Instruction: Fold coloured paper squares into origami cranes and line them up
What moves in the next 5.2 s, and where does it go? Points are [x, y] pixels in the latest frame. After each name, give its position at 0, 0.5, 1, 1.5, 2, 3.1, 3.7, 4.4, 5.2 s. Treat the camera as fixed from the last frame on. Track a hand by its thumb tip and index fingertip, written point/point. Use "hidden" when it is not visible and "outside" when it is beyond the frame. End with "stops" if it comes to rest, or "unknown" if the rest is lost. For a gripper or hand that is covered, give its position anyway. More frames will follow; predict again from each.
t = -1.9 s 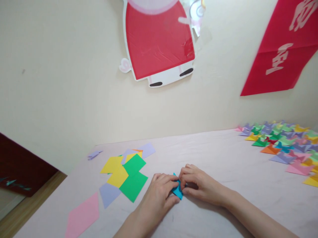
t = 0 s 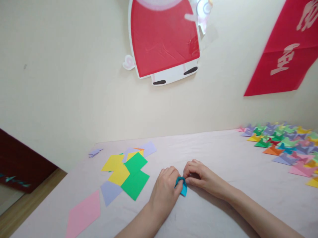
blue paper crane: [183, 187] [180, 185] [180, 185] [179, 176] [181, 176] [183, 175] [182, 177] [187, 177] [185, 178]
left hand: [178, 180]/[180, 183] [176, 175]/[180, 180] [180, 178]/[181, 181] [176, 167]/[174, 163] [186, 182]/[188, 171] [185, 173]/[185, 173] [184, 173]/[184, 175] [181, 193]/[185, 178] [176, 194]/[180, 177]
right hand: [186, 178]/[187, 182] [183, 179]/[182, 180] [181, 179]/[182, 179] [183, 173]/[186, 175] [182, 175]/[178, 176] [185, 170]/[187, 176] [185, 168]/[188, 174] [190, 168]/[186, 162] [192, 169]/[183, 159]

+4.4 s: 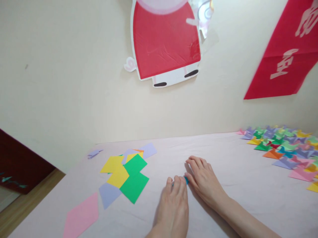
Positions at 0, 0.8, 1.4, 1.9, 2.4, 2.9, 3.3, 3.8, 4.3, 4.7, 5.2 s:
blue paper crane: [186, 180] [185, 180] [184, 180] [181, 182] [181, 182] [183, 183] [183, 183] [179, 169] [182, 171] [185, 164] [185, 166]
left hand: [181, 196]/[184, 181] [175, 197]/[179, 180] [183, 188]/[181, 172] [183, 188]/[183, 180] [184, 189]/[182, 180] [181, 181]/[182, 183] [181, 182]/[180, 184] [173, 170]/[173, 175] [184, 177]/[185, 178] [187, 167]/[186, 171] [188, 168]/[186, 171]
right hand: [190, 171]/[186, 164] [192, 172]/[183, 162] [198, 174]/[185, 167] [190, 182]/[185, 184] [188, 184]/[184, 186] [190, 182]/[188, 184] [186, 180]/[188, 184] [188, 170]/[188, 174] [185, 174]/[185, 177] [186, 164]/[186, 166] [187, 164]/[188, 167]

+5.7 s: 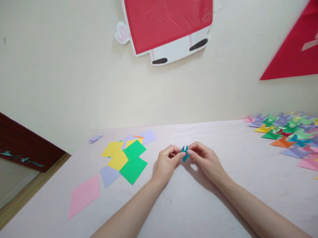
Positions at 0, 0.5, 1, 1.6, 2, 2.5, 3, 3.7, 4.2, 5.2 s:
left hand: [186, 153]/[185, 156] [185, 153]/[184, 156] [183, 151]/[183, 153] [184, 151]/[183, 153] [183, 150]/[182, 153] [185, 151]/[183, 154] [184, 153]/[184, 157] [186, 154]/[186, 158] [190, 158]/[188, 165] [190, 156]/[187, 163]

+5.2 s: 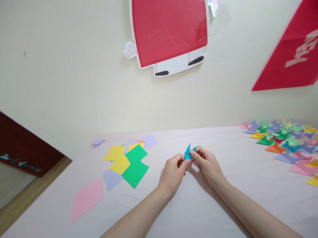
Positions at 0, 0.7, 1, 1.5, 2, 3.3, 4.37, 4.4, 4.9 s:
blue paper crane: [189, 153] [188, 156] [187, 156] [188, 157] [190, 157] [192, 154] [193, 155] [193, 155] [193, 159]
left hand: [189, 160]/[187, 167] [184, 156]/[185, 155] [183, 155]/[184, 155] [184, 156]/[185, 157] [182, 155]/[183, 159] [183, 157]/[184, 160] [185, 158]/[186, 159] stops
right hand: [190, 151]/[193, 157] [188, 153]/[189, 155] [187, 154]/[188, 155] [187, 154]/[187, 157] [187, 156]/[184, 158] [187, 155]/[188, 158] stops

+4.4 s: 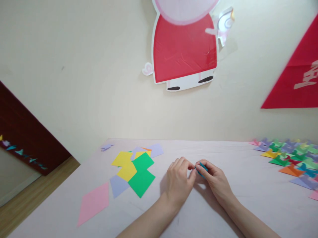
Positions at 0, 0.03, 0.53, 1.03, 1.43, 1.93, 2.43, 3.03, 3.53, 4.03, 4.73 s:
blue paper crane: [201, 169] [202, 169] [201, 173] [198, 169] [193, 166] [194, 168] [193, 166] [193, 163] [194, 167] [194, 171] [193, 168]
left hand: [193, 170]/[194, 172] [193, 170]/[194, 172] [194, 169]/[194, 172] [194, 168]/[195, 171] [190, 165]/[189, 170] [192, 165]/[189, 172] [194, 167]/[191, 173] [194, 168]/[188, 169] [193, 171]/[185, 162] [200, 176]/[198, 180] [196, 174]/[191, 177]
right hand: [196, 166]/[197, 170] [196, 166]/[197, 170] [196, 166]/[196, 170] [198, 165]/[200, 165] [199, 165]/[195, 165] [195, 166]/[198, 168] [196, 165]/[195, 162] [195, 167]/[197, 169] [193, 168]/[193, 170] [196, 166]/[198, 173] [198, 164]/[199, 167]

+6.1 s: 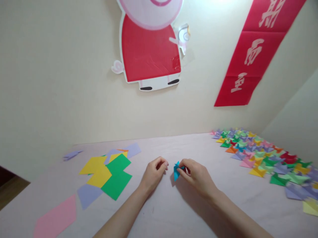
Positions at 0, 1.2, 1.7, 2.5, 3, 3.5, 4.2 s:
blue paper crane: [177, 171] [266, 182] [267, 182] hidden hidden [275, 183] [275, 183]
lavender paper square: [133, 149] [133, 149] [133, 149] [133, 149] [133, 149] [133, 149] [135, 134]
left hand: [167, 163]/[168, 168] [168, 166]/[168, 168] [168, 166]/[169, 169] [123, 152]/[122, 149] [127, 147]/[125, 144] [128, 148]/[126, 145] [128, 136]/[128, 135]
right hand: [179, 170]/[179, 173] [269, 179]/[270, 185] [270, 179]/[270, 182] [161, 209]/[152, 213] [162, 205]/[157, 216] [164, 205]/[156, 210] [165, 205]/[157, 209]

